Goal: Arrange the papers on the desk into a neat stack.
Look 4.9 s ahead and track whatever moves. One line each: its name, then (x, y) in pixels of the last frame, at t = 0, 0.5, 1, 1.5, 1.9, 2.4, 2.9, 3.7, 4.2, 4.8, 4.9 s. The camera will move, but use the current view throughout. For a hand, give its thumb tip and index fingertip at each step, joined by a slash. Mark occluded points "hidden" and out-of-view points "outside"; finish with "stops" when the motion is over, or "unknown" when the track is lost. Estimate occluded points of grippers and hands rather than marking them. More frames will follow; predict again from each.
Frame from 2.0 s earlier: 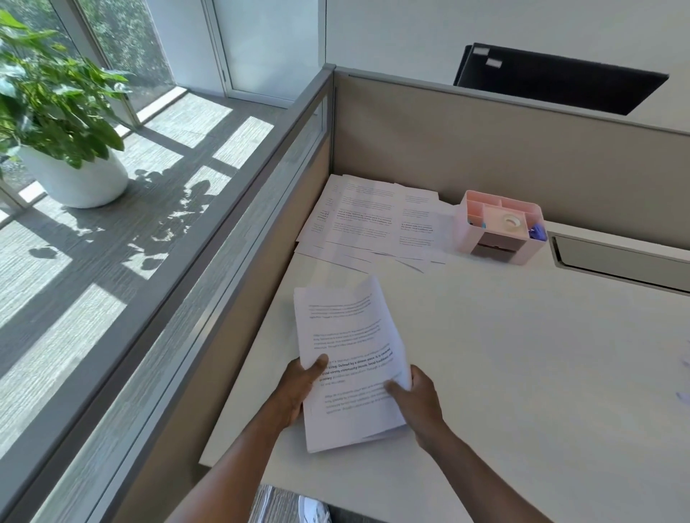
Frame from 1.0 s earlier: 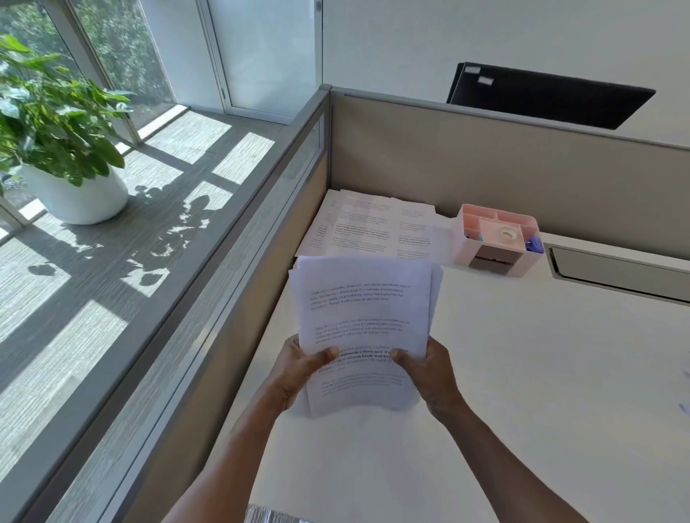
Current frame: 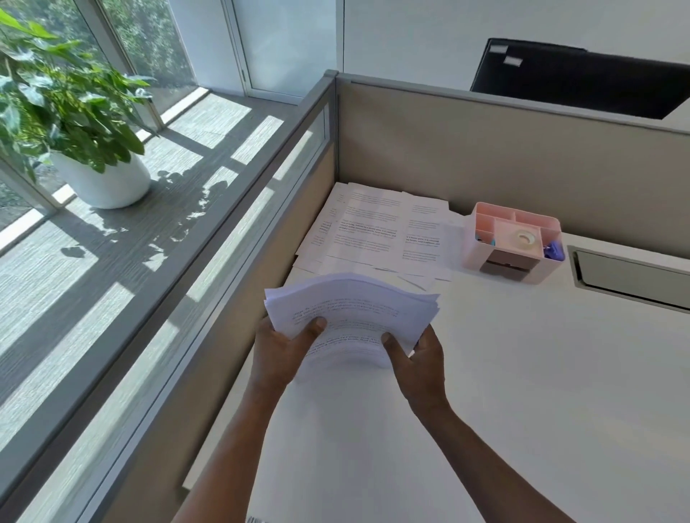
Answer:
stack of printed papers: (351, 321) (350, 319) (335, 337) (336, 338) (337, 339) (333, 346) (326, 375) (340, 390) (341, 391) (345, 394) (346, 394)
printed paper sheet: (370, 229) (370, 229) (370, 229) (368, 225) (372, 253) (369, 276) (379, 301) (387, 327) stops
few overlapping printed sheets: (424, 239) (424, 239) (424, 239) (424, 239) (424, 234) (421, 252) (437, 284) (481, 330) (491, 349) (559, 436) (559, 436)
left hand: (322, 323)/(314, 307) (327, 340)/(324, 321) (319, 344)/(314, 330) (317, 343)/(311, 330) (317, 343)/(312, 331) (317, 352)/(309, 337) (310, 379)/(306, 363) (324, 394)/(316, 378) (320, 396)/(313, 382) stops
right hand: (386, 336)/(397, 318) (389, 336)/(387, 325) (407, 292)/(404, 292) (385, 274)/(388, 270) (391, 275)/(414, 259) (397, 311)/(413, 274) (418, 345)/(432, 318) (446, 347)/(459, 333) (418, 367)/(438, 339) (436, 364)/(437, 339) (433, 366)/(434, 341)

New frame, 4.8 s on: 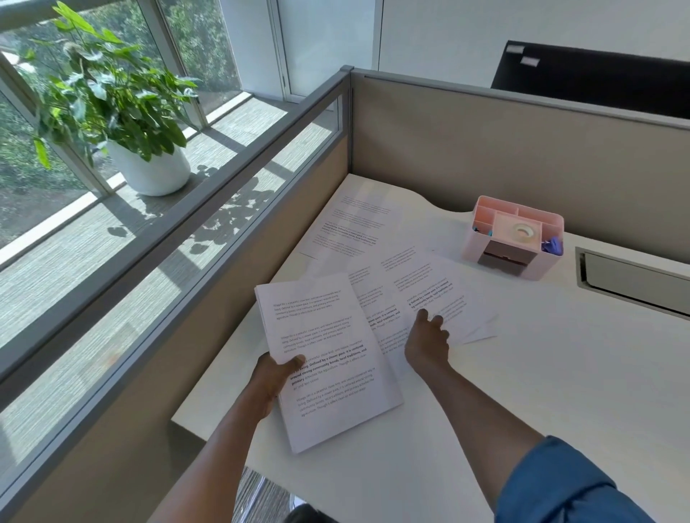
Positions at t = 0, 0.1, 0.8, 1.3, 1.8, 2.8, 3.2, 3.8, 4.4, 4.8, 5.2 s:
stack of printed papers: (327, 358) (327, 359) (331, 372) (330, 370) (331, 359) (329, 357) (333, 360) (335, 363) (336, 366) (335, 377) (332, 374)
printed paper sheet: (379, 307) (379, 307) (387, 280) (337, 362) hidden hidden hidden hidden hidden hidden hidden
few overlapping printed sheets: (425, 289) (425, 289) (425, 289) (425, 289) (425, 289) (418, 293) (423, 295) (421, 302) (427, 268) (381, 283) (338, 373)
left hand: (306, 359)/(302, 347) (306, 359)/(302, 347) (310, 356)/(311, 349) (315, 361)/(313, 350) (316, 362)/(313, 348) (314, 358)/(308, 347) (318, 364)/(311, 352) (317, 366)/(309, 353) (317, 368)/(310, 353) (318, 366)/(312, 354) (306, 347)/(310, 350)
right hand: (418, 342)/(422, 319) (415, 344)/(420, 322) (426, 326)/(428, 323) (383, 381)/(381, 373) (382, 378)/(379, 372) (456, 322)/(484, 303) (461, 325)/(476, 315) (463, 331)/(486, 314) (467, 292)/(475, 290) (436, 322)/(437, 319) (394, 379)/(400, 375)

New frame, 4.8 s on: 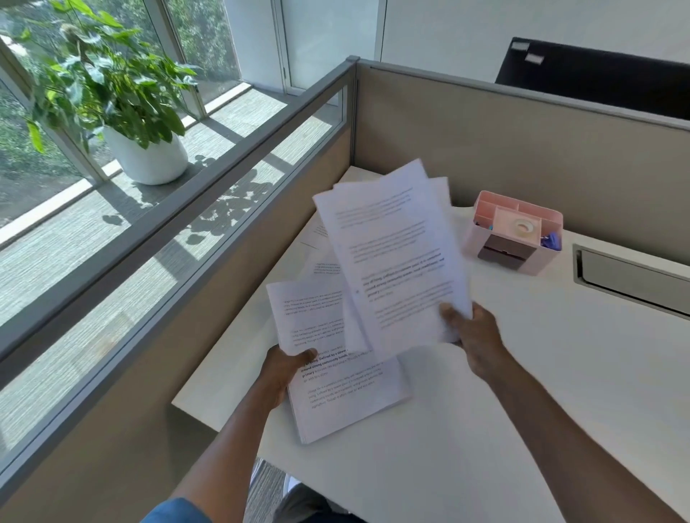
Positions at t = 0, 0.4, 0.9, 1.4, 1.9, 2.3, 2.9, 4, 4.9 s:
stack of printed papers: (334, 364) (332, 362) (337, 343) (375, 307) (420, 330) (428, 338) (437, 326) (439, 315) (314, 331)
few overlapping printed sheets: (394, 262) (352, 345) hidden hidden hidden hidden hidden hidden hidden
printed paper sheet: (327, 267) (327, 267) (327, 267) (327, 267) (327, 267) (327, 267) (327, 267) (327, 267) (342, 287)
left hand: (318, 354)/(312, 342) (307, 334)/(310, 338) (322, 344)/(314, 331) (349, 324)/(349, 305) (390, 339)/(391, 311) (402, 328)/(399, 311) (398, 323)/(399, 311) (392, 330)/(402, 328) (285, 330)/(287, 325)
right hand: (436, 312)/(437, 309) (393, 368)/(399, 364) (396, 356)/(407, 346) (421, 319)/(430, 303) (468, 345)/(481, 335) (463, 352)/(474, 342) (463, 344)/(474, 340) (448, 358)/(444, 353) (381, 349)/(387, 327)

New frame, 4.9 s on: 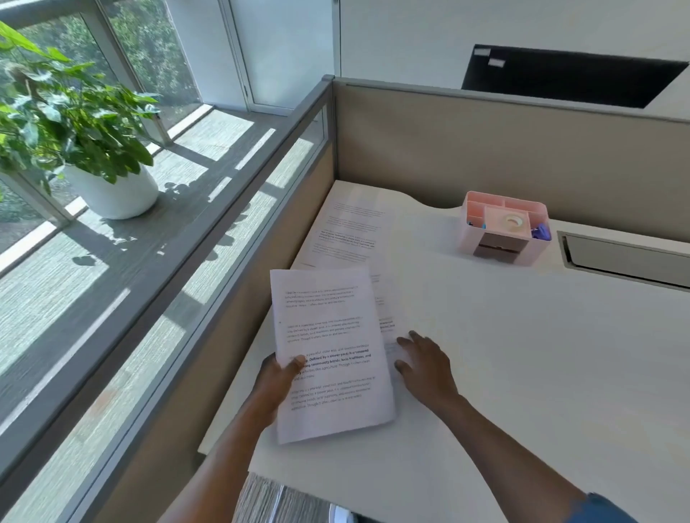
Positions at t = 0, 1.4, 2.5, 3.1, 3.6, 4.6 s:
stack of printed papers: (332, 353) (318, 365) (320, 363) (352, 301) (359, 303) (336, 331)
printed paper sheet: (379, 313) (425, 315) hidden hidden hidden hidden
left hand: (303, 356)/(304, 351) (293, 369)/(295, 365) (299, 367)/(298, 358) (323, 327)/(325, 315) (335, 327)/(332, 313) (316, 334)/(313, 325)
right hand: (400, 360)/(402, 337) (448, 344)/(452, 339) (354, 367)/(369, 351) (386, 317)/(392, 300) (384, 315)/(395, 303) (368, 343)/(370, 336)

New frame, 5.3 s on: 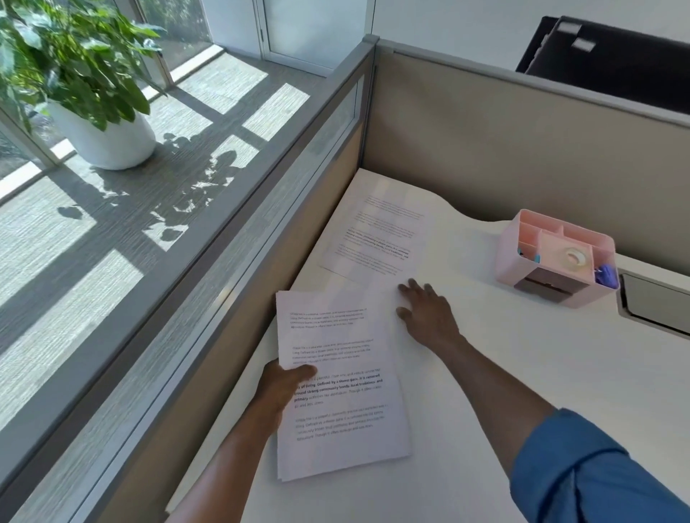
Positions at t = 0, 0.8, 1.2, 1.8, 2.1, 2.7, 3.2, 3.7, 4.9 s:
stack of printed papers: (340, 380) (340, 382) (340, 383) (340, 389) (341, 395) (332, 421) (361, 418) (510, 411) (564, 437)
printed paper sheet: (377, 239) (464, 352) (468, 359) (489, 386) (494, 411) (372, 468) hidden hidden hidden
left hand: (315, 372)/(313, 362) (316, 371)/(313, 361) (316, 375)/(313, 364) (316, 381)/(312, 370) (316, 385)/(314, 374) (315, 393)/(315, 386) (339, 413)/(337, 392) (498, 447)/(483, 405) (528, 447)/(520, 439)
right hand: (405, 309)/(408, 286) (502, 394)/(514, 387) (477, 391)/(513, 367) (494, 409)/(497, 402) (476, 428)/(479, 416) (385, 463)/(391, 448) (411, 473)/(430, 458) (565, 456)/(594, 421) (603, 471)/(612, 480)

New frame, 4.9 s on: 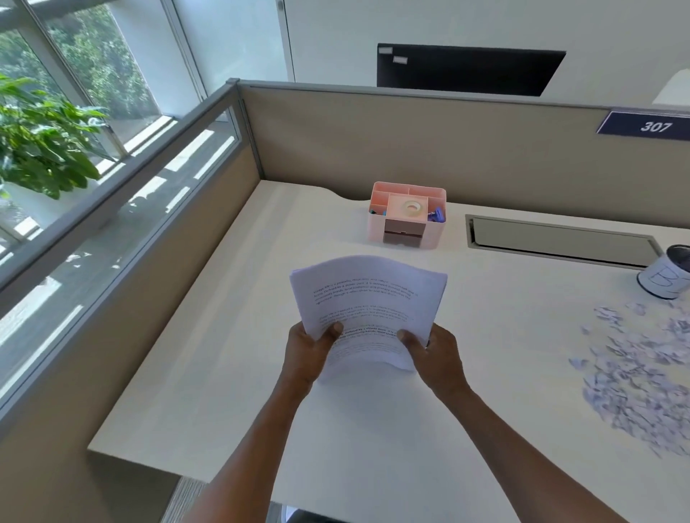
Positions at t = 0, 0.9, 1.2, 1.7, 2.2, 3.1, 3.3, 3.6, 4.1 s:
stack of printed papers: (367, 313) (371, 310) (372, 311) (374, 308) (358, 299) (357, 278) (377, 284) (379, 291) (387, 284)
left hand: (341, 325)/(337, 321) (341, 343)/(351, 337) (345, 352)/(353, 341) (346, 352)/(353, 343) (335, 336)/(341, 330) (322, 309)/(314, 294) (287, 284)/(267, 266) (308, 292)/(305, 268) (323, 311)/(328, 300)
right hand: (400, 332)/(402, 334) (391, 348)/(393, 365) (389, 349)/(387, 361) (390, 347)/(390, 361) (400, 314)/(404, 301) (410, 311)/(411, 302) (429, 303)/(430, 295) (434, 304)/(433, 294) (439, 307)/(440, 308)

